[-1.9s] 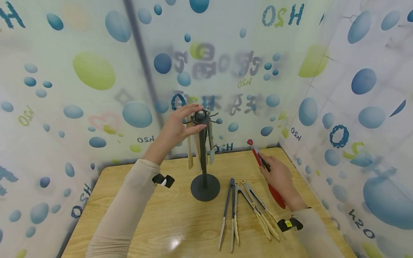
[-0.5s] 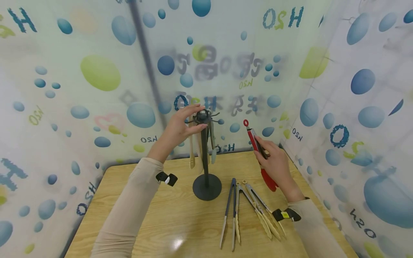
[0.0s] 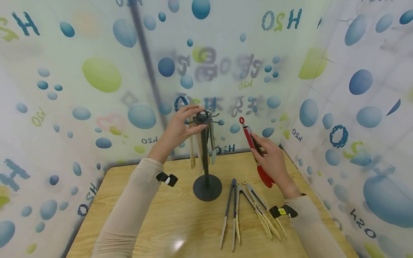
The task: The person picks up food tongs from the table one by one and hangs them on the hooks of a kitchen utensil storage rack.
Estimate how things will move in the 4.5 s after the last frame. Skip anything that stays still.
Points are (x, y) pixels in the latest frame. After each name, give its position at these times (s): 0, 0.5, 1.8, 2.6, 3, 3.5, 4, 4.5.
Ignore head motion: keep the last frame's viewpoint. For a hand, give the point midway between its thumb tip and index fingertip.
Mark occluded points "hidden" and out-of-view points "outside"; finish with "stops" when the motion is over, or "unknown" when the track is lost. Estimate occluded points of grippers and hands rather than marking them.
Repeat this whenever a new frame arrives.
red tongs: (257, 154) (253, 151) (242, 145) (239, 144) (237, 144) (235, 144) (234, 145) (232, 147)
right hand: (248, 142) (244, 140) (234, 135) (230, 134) (227, 135) (226, 135) stops

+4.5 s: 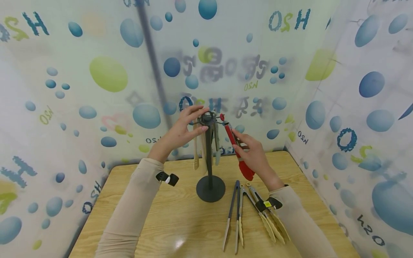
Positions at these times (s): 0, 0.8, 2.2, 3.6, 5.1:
red tongs: (237, 148) (232, 151) (223, 145) stops
right hand: (229, 138) (226, 140) (220, 136) (234, 144) (251, 191)

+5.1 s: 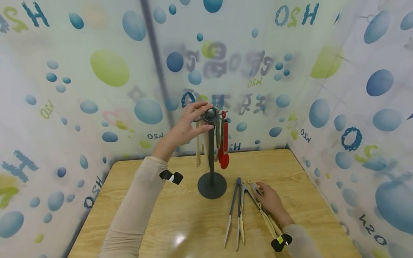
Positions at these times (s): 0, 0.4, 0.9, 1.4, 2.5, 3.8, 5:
small cream-tipped tongs: (265, 207) (265, 207) (265, 207) (269, 205) (269, 178) (248, 147) (240, 147)
right hand: (253, 188) (251, 189) (252, 190) (256, 186) (261, 159) (240, 133) (231, 132)

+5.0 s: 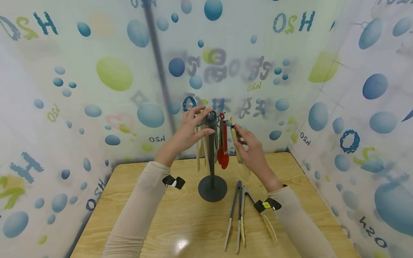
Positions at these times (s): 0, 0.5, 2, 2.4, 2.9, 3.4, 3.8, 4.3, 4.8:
small cream-tipped tongs: (239, 148) (237, 148) (230, 146) (228, 145) (227, 144) stops
right hand: (231, 134) (229, 134) (225, 135) (224, 136) (223, 135) (225, 135) (238, 140) (248, 158) (249, 183)

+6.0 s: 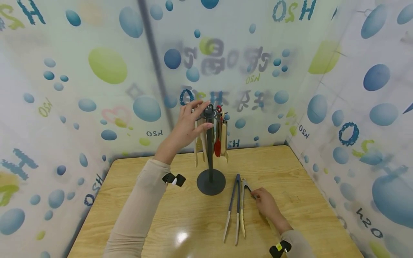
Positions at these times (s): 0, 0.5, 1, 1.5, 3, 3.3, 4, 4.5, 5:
large cream-tipped tongs: (250, 206) (253, 206) (253, 206) (253, 206) (250, 164) (248, 158) (238, 153) (234, 151) (232, 150)
right hand: (251, 197) (246, 193) (242, 192) (244, 192) (241, 156) (238, 152) (230, 147) (226, 146) (226, 146)

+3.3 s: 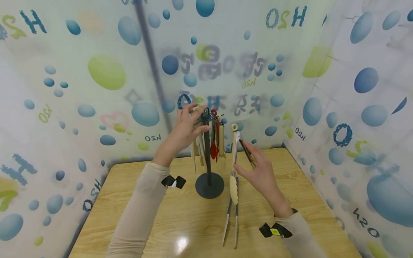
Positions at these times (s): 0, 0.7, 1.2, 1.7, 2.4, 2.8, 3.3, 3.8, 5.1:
large cream-tipped tongs: (243, 159) (234, 154) (230, 152) (229, 152) (228, 151) (226, 149) (224, 148) (223, 147) (220, 144)
right hand: (235, 154) (226, 149) (223, 148) (222, 148) (223, 147) (223, 145) (221, 145) (219, 145) (232, 169)

